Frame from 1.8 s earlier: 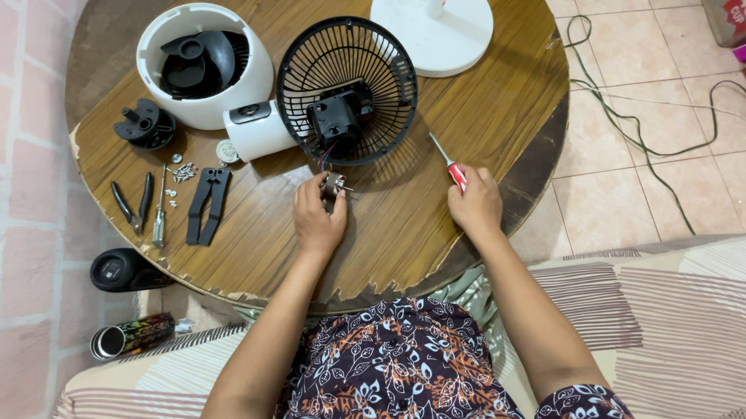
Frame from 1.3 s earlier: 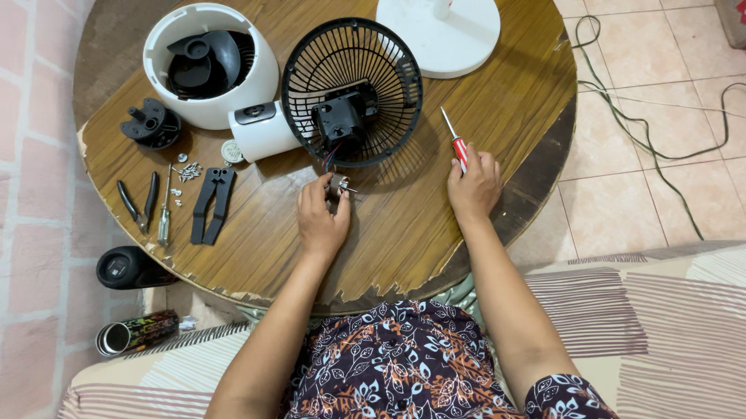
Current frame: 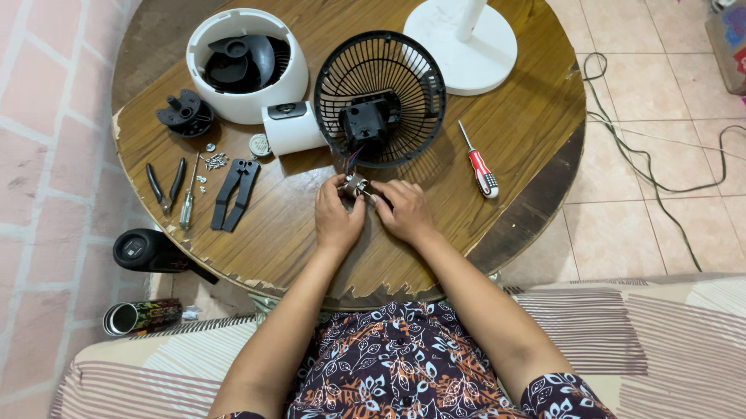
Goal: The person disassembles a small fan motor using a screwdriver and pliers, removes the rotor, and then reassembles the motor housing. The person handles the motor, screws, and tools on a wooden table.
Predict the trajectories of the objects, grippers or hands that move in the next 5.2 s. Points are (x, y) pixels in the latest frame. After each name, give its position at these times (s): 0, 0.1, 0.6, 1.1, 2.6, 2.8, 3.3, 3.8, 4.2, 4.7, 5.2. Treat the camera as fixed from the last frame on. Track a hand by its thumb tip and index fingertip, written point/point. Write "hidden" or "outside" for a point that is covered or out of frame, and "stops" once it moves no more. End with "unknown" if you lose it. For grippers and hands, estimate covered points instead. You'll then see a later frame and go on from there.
small silver screw: hidden hidden hidden hidden hidden hidden hidden (321, 186) (398, 204) (420, 216) hidden
left hand: (360, 197)/(341, 177) (358, 197)/(342, 178) (345, 196)/(341, 175) (293, 209)/(289, 197) (179, 213)/(180, 214) (176, 213)/(177, 213) (189, 212)/(189, 213) (249, 200)/(248, 202) (360, 208)/(363, 204) (416, 215)/(420, 217) (400, 214)/(407, 211)
right hand: (374, 199)/(374, 184) (371, 198)/(371, 185) (371, 208)/(365, 196) (345, 212)/(341, 204) (173, 177)/(167, 182) (172, 179)/(167, 183) (193, 175)/(191, 174) (324, 188)/(328, 185) (406, 207)/(403, 199) (425, 217)/(425, 210) (457, 181)/(480, 160)

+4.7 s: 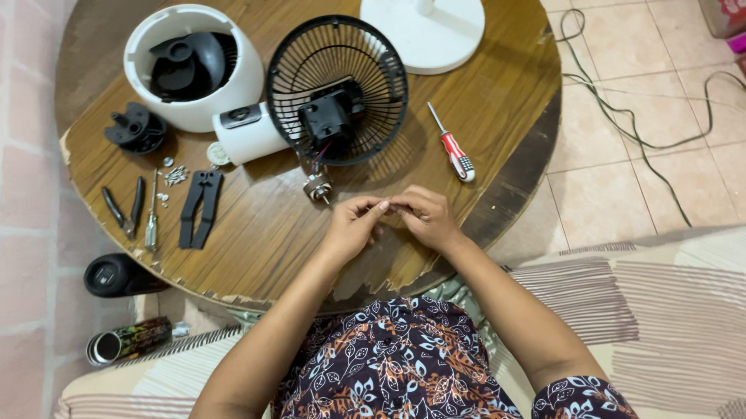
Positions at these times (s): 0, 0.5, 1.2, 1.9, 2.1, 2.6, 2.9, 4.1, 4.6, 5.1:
red and white screwdriver: (450, 144) (435, 143) (422, 157) (351, 197) (346, 198) (340, 200) (339, 201) (330, 201) (337, 194) (404, 184)
small silver screw: (389, 206) hidden hidden hidden (286, 198) (284, 200) (284, 200) (289, 205) (291, 199) (358, 178)
left hand: (385, 205)/(390, 205) (369, 206)/(377, 201) (295, 195)/(299, 182) (269, 204)/(272, 196) (273, 203)/(278, 198) (275, 205)/(279, 197) (277, 206)/(280, 197) (283, 209)/(286, 202) (262, 202)/(268, 184) (276, 200)/(281, 192)
right hand: (394, 207)/(393, 200) (423, 163)/(444, 136) (410, 165)/(420, 158) (356, 207)/(351, 187) (353, 207)/(346, 186) (352, 210)/(344, 187) (353, 211)/(343, 189) (344, 209)/(343, 188) (357, 202)/(354, 182) (416, 190)/(418, 174)

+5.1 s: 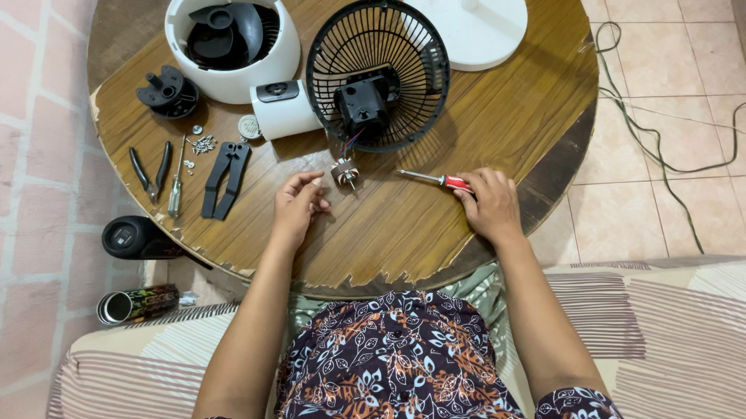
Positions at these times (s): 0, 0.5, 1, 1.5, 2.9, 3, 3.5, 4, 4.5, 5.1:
small metal fan motor: (344, 171) (344, 171) (344, 171) (345, 176) (340, 184) (338, 186) (325, 198) (325, 202) (325, 199) (309, 190)
black plastic motor housing: (361, 105) (361, 105) (361, 105) (362, 109) (369, 126) (367, 128) (352, 153) (344, 163) (345, 167) (341, 171)
left hand: (316, 182)/(321, 175) (317, 181)/(322, 176) (326, 183)/(323, 174) (350, 190)/(335, 170) (334, 196)/(333, 180) (334, 197)/(331, 180) (311, 207)/(319, 180) (314, 209)/(320, 183) (314, 206)/(319, 183) (307, 196)/(304, 183)
right hand: (456, 192)/(461, 176) (455, 192)/(460, 175) (425, 168)/(433, 145) (377, 145)/(383, 111) (376, 158)/(390, 115) (373, 159)/(389, 116) (354, 191)/(364, 136) (346, 202)/(358, 150) (351, 201)/(375, 140) (365, 180)/(362, 183)

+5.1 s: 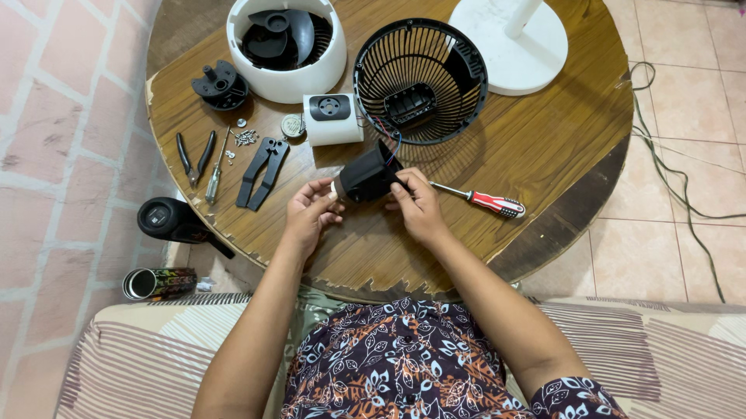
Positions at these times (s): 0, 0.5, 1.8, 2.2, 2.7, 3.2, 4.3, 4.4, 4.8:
small metal fan motor: (336, 189) (326, 170) hidden hidden hidden hidden hidden hidden hidden
black plastic motor housing: (368, 175) (357, 171) (355, 182) stops
left hand: (333, 194)/(331, 182) (319, 175)/(327, 164) (319, 168)/(334, 159) (320, 168)/(335, 162) (319, 169)/(335, 161) (331, 182)/(332, 164) stops
right hand: (393, 185)/(389, 187) (383, 204)/(375, 187) (359, 214)/(379, 188) (357, 216)/(380, 189) (358, 215)/(380, 190) (358, 214)/(379, 188) (454, 196)/(465, 178) (464, 202)/(474, 177) (469, 206)/(476, 194)

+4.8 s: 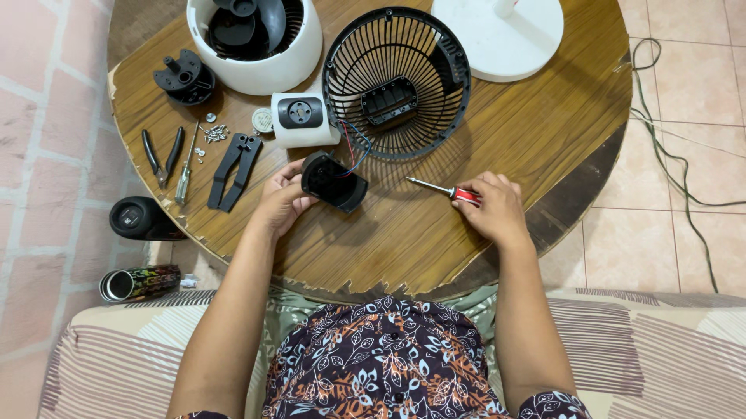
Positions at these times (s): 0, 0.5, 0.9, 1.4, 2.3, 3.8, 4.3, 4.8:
red and white screwdriver: (464, 196) (445, 200) (404, 205) (373, 207) (355, 197) (325, 191) (327, 193) (333, 198)
small silver screw: (409, 178) (390, 183) (340, 180) hidden hidden hidden hidden hidden
right hand: (455, 204)/(461, 191) (438, 209)/(438, 190) (403, 215)/(402, 194) (380, 221)/(376, 197) (369, 214)/(367, 197) (350, 216)/(329, 191) (354, 214)/(341, 184) (332, 225)/(348, 184)

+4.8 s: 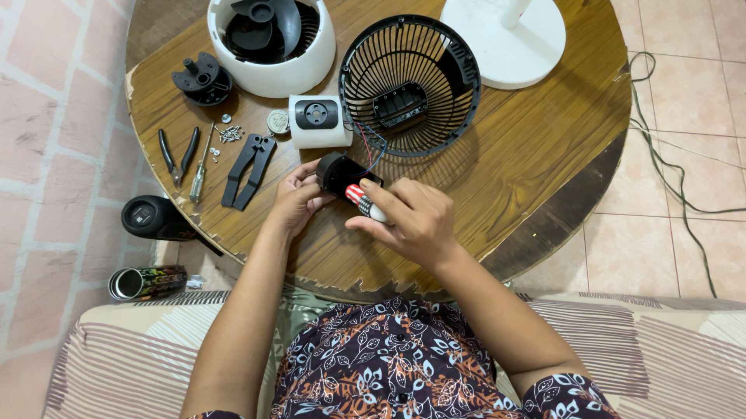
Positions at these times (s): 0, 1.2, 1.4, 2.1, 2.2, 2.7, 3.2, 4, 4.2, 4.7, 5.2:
right hand: (350, 224)/(367, 184) (350, 220)/(369, 189) (348, 218)/(375, 191) (352, 221)/(363, 182) (350, 221)/(368, 191) (378, 219)/(362, 193) (347, 214)/(382, 192) (362, 218)/(367, 189) (350, 216)/(373, 190) (366, 210)/(358, 192) (357, 219)/(360, 184)

